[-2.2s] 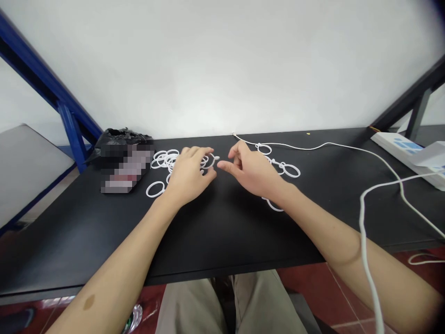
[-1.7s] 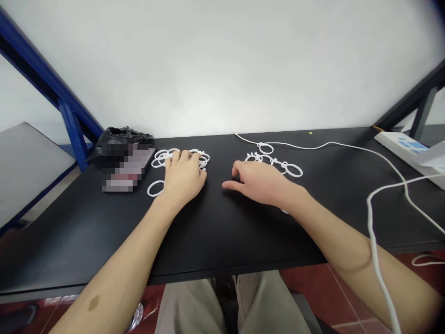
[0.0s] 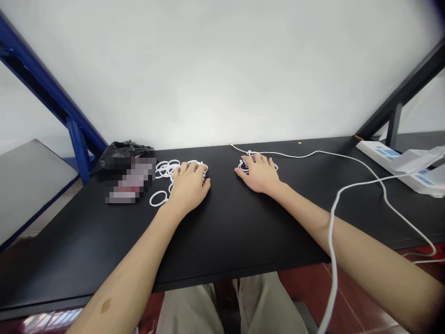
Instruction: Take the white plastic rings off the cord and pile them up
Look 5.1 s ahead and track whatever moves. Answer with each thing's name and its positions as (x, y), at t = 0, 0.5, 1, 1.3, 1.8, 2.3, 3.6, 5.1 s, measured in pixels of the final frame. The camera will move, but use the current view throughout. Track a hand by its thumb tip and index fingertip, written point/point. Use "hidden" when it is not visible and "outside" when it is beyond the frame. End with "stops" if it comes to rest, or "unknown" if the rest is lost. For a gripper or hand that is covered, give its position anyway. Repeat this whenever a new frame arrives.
white plastic ring: hidden hidden (239, 163) (228, 169) (230, 167) (221, 162) (228, 169) (225, 176)
white plastic ring: hidden hidden (239, 169) (229, 172) (229, 169) (218, 163) (226, 169) (224, 179)
left hand: (207, 177)/(206, 170) (208, 178)/(207, 171) (224, 179)/(224, 169) (230, 176)/(230, 173) (231, 175)/(233, 175) (221, 163)/(220, 169) (228, 172)/(225, 175) (227, 170)/(224, 187)
right hand: (237, 168)/(243, 158) (240, 164)/(240, 163) (235, 162)/(234, 159) (230, 166)/(227, 165) (229, 169)/(222, 161) (242, 163)/(241, 161) (233, 165)/(227, 163) (231, 167)/(232, 172)

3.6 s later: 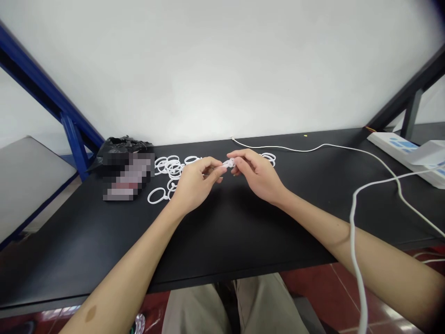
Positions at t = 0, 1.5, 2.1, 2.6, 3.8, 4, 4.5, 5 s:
white plastic ring: (229, 164) (225, 173) (226, 177) (226, 176) (231, 157) (229, 158) (229, 170) (228, 175)
white plastic ring: (227, 165) (224, 175) (226, 180) (226, 178) (214, 175) (212, 180) (212, 187) (212, 187)
left hand: (228, 167)/(226, 171) (227, 166)/(224, 184) (223, 169)/(231, 171) (223, 167)/(228, 170) (227, 172)/(224, 174) (229, 168)/(220, 166) (236, 178)/(226, 167) (238, 181)/(228, 176)
right hand: (234, 160)/(228, 158) (232, 162)/(233, 168) (227, 169)/(230, 169) (226, 170)/(230, 169) (239, 151)/(241, 152) (238, 154)/(240, 157) (236, 160)/(238, 166) (234, 162)/(234, 170)

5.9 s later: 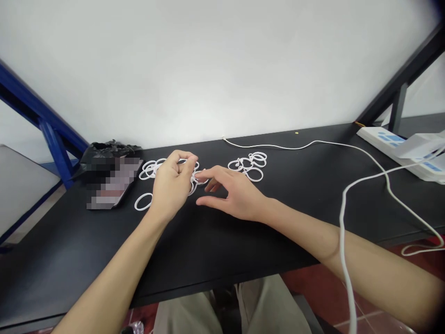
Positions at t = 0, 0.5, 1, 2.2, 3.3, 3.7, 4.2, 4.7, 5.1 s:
white plastic ring: (201, 177) (198, 188) (212, 176) (202, 177) (195, 177) hidden hidden hidden hidden
white plastic ring: (236, 166) (236, 166) hidden (235, 171) (237, 168) (229, 170) (217, 180) (212, 175) (210, 173)
left hand: (197, 158)/(195, 163) (206, 158)/(206, 164) (220, 180)/(219, 166) (203, 179)/(205, 171) (197, 180)/(197, 170) (210, 174)/(208, 162) (210, 178)/(213, 176) (206, 171)/(209, 172) (209, 168)/(214, 167)
right hand: (201, 201)/(197, 178) (205, 185)/(203, 182) (220, 168)/(220, 173) (234, 165)/(235, 163) (236, 161)/(235, 160) (227, 164)/(223, 162) (218, 178)/(217, 174) (217, 172)/(218, 167) (219, 168)/(215, 167)

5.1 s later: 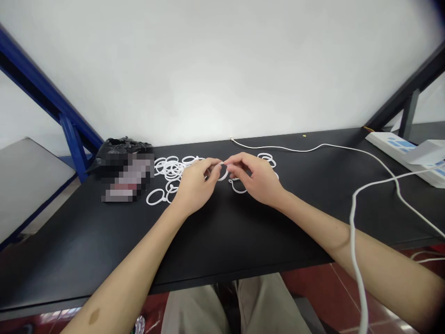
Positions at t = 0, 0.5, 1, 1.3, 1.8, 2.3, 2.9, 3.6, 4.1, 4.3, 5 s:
white plastic ring: (220, 172) (216, 169) (204, 175) hidden hidden hidden hidden hidden hidden hidden hidden
white plastic ring: (239, 186) (239, 186) (237, 179) (231, 174) (232, 174) (234, 175) (223, 168) (224, 169) (213, 163) (204, 175) hidden
left hand: (220, 166)/(224, 166) (220, 171)/(220, 158) (216, 172)/(218, 164) (227, 174)/(230, 172) (234, 180)/(236, 168) (247, 181)/(249, 170) (230, 174)/(230, 158) (230, 178)/(230, 160) (217, 169)/(215, 154) (202, 170)/(200, 159) (207, 175)/(206, 164)
right hand: (229, 167)/(225, 166) (227, 171)/(223, 161) (230, 182)/(225, 177) (226, 181)/(222, 174) (231, 165)/(229, 168) (237, 160)/(231, 162) (229, 161)/(231, 162) (233, 161)/(237, 167) (237, 159)/(239, 157) (248, 165)/(250, 157) (256, 160)/(254, 159)

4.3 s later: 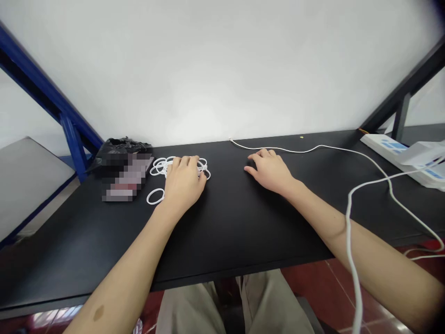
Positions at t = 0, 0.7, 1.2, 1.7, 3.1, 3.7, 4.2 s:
white plastic ring: hidden hidden hidden (223, 169) (208, 161) (213, 167) (218, 163)
white plastic ring: hidden hidden hidden (218, 177) (231, 168) hidden hidden
left hand: (202, 170)/(200, 159) (207, 175)/(206, 164) (212, 175)/(209, 160) (221, 174)/(225, 170) (204, 156)/(201, 156) (214, 161)/(211, 161) (216, 157)/(216, 160)
right hand: (247, 165)/(249, 158) (255, 161)/(253, 160) (248, 158)/(238, 155) (237, 167)/(223, 168) (230, 172)/(229, 163) (217, 181)/(215, 175) (228, 166)/(222, 161)

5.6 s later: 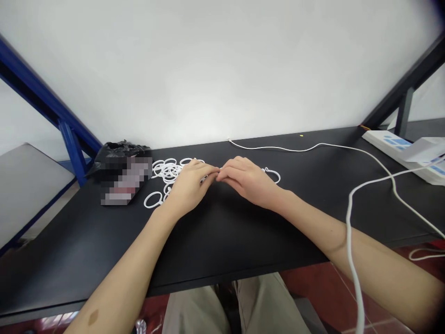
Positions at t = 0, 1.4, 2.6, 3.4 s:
white plastic ring: (273, 177) hidden (253, 188) (222, 168)
left hand: (216, 174)/(222, 174) (211, 177)/(210, 181) (260, 200)/(252, 189) (227, 174)/(226, 165)
right hand: (223, 178)/(218, 182) (244, 168)/(250, 161) (272, 131)/(244, 156) (230, 160)/(230, 163)

